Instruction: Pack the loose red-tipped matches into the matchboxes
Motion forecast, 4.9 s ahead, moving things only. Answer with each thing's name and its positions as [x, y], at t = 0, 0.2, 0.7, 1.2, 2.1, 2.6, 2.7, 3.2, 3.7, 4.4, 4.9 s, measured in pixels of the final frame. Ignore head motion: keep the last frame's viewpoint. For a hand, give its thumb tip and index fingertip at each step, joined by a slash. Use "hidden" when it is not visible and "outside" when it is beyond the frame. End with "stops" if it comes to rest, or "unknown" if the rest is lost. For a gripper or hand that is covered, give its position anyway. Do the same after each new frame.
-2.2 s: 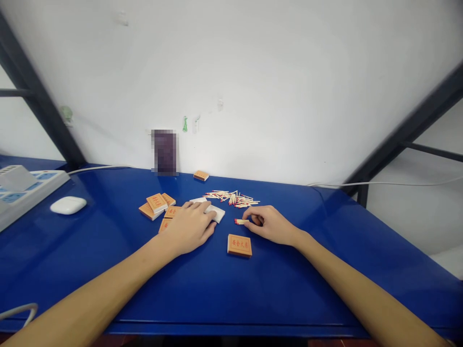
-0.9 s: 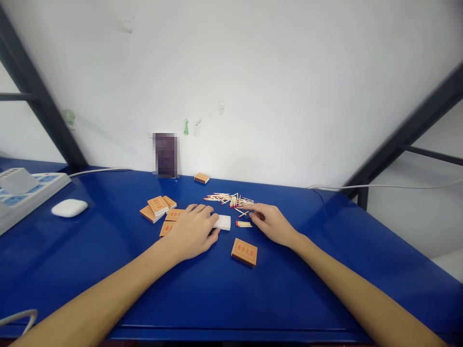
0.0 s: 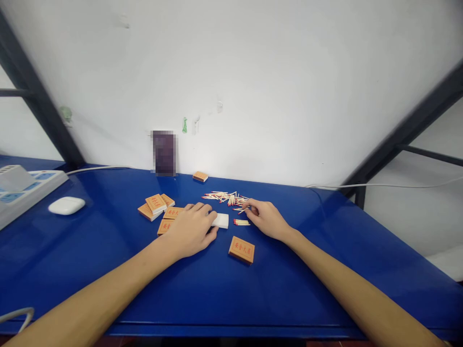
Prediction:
right hand: [247, 210]/[242, 211] [248, 210]/[239, 205] [248, 211]/[241, 208] [249, 209]/[242, 204] [245, 213]/[243, 215] [247, 212]/[250, 219] [248, 211]/[249, 216] [241, 224]/[235, 213] [241, 223]/[234, 213] [243, 222]/[235, 211] [247, 222]/[239, 210]

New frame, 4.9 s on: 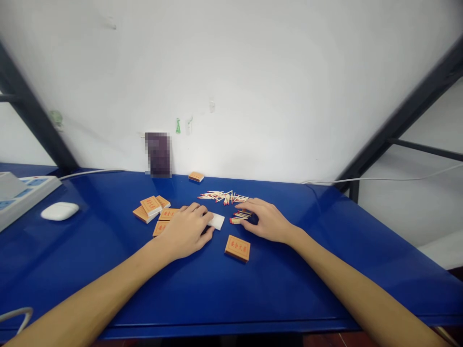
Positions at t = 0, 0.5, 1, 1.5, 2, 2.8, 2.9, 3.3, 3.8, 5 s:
few red-tipped matches: hidden hidden hidden hidden [245, 201] [246, 202] [246, 201] [247, 202] [250, 204] [240, 219]
left hand: [212, 227]/[209, 224] [211, 226]/[210, 224] [211, 227]/[210, 224] [211, 227]/[209, 225] [211, 226]/[208, 225] [215, 222]/[217, 222] [215, 224]/[219, 222] [217, 225]/[218, 228] [217, 226]/[218, 228] [216, 227]/[216, 231]
right hand: [242, 220]/[234, 209] [239, 222]/[231, 210] [238, 223]/[230, 209] [241, 225]/[231, 216] [243, 229]/[230, 220] [252, 203]/[244, 199] [251, 203]/[244, 202] [251, 204]/[244, 200] [253, 204]/[251, 206] [243, 204]/[233, 200]

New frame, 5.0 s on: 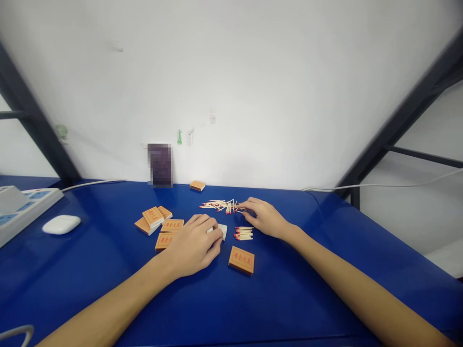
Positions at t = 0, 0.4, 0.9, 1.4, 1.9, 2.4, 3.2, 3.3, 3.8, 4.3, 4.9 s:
few red-tipped matches: hidden hidden hidden hidden hidden [226, 212] [226, 214] [226, 214] [222, 214] [228, 217] [241, 218]
right hand: [246, 213]/[236, 209] [238, 208]/[228, 206] [237, 210]/[227, 207] [232, 211]/[225, 209] [232, 210]/[227, 211] [227, 214]/[223, 217] [232, 210]/[224, 213] [231, 210]/[223, 214] [221, 213]/[220, 211] [227, 216]/[230, 215] [244, 217]/[245, 221]

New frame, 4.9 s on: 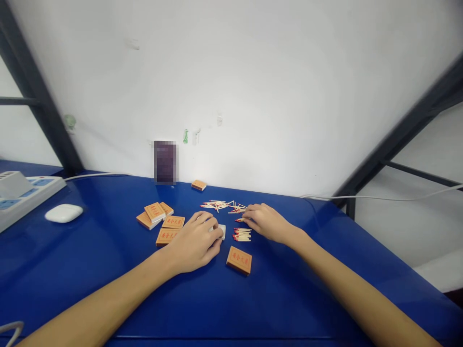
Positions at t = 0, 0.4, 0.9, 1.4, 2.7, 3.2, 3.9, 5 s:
right hand: [244, 219]/[244, 223] [244, 219]/[238, 219] [246, 220]/[244, 222] [246, 219]/[242, 222] [248, 219]/[248, 229] [256, 219]/[251, 224] [258, 223]/[253, 224] [249, 222]/[245, 226]

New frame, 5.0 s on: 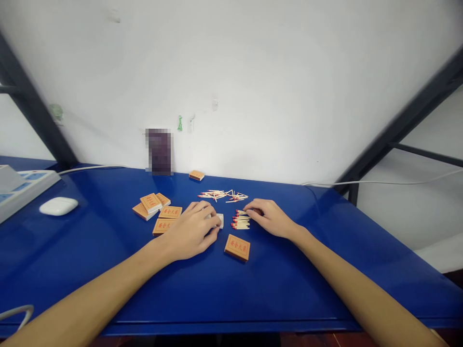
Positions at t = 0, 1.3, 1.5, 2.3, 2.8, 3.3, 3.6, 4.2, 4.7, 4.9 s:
right hand: [248, 210]/[244, 214] [246, 204]/[246, 206] [243, 202]/[240, 203] [247, 198]/[241, 197] [244, 201]/[242, 202] [246, 200]/[245, 203] [246, 200]/[243, 199] stops

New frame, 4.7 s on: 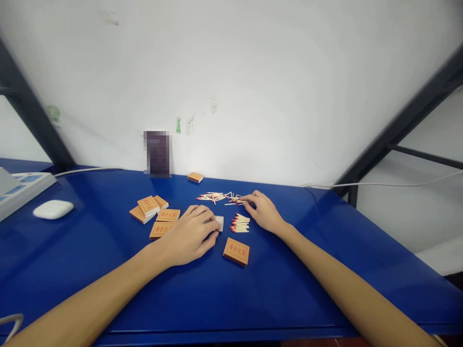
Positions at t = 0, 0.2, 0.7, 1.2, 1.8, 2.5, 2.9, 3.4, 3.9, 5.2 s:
few red-tipped matches: [242, 201] [243, 203] [243, 211] [242, 215] stops
few red-tipped matches: hidden hidden hidden [235, 198] [235, 198] [233, 197] [234, 199] [236, 200] [243, 205] [242, 204]
right hand: [244, 202]/[239, 201] [245, 202]/[241, 202] [244, 212]/[243, 213] [245, 212]/[243, 218] [241, 203]/[232, 195] [240, 198]/[227, 196] [239, 199]/[232, 199] [238, 200]/[235, 201] [244, 204]/[244, 207] [245, 202]/[241, 202]

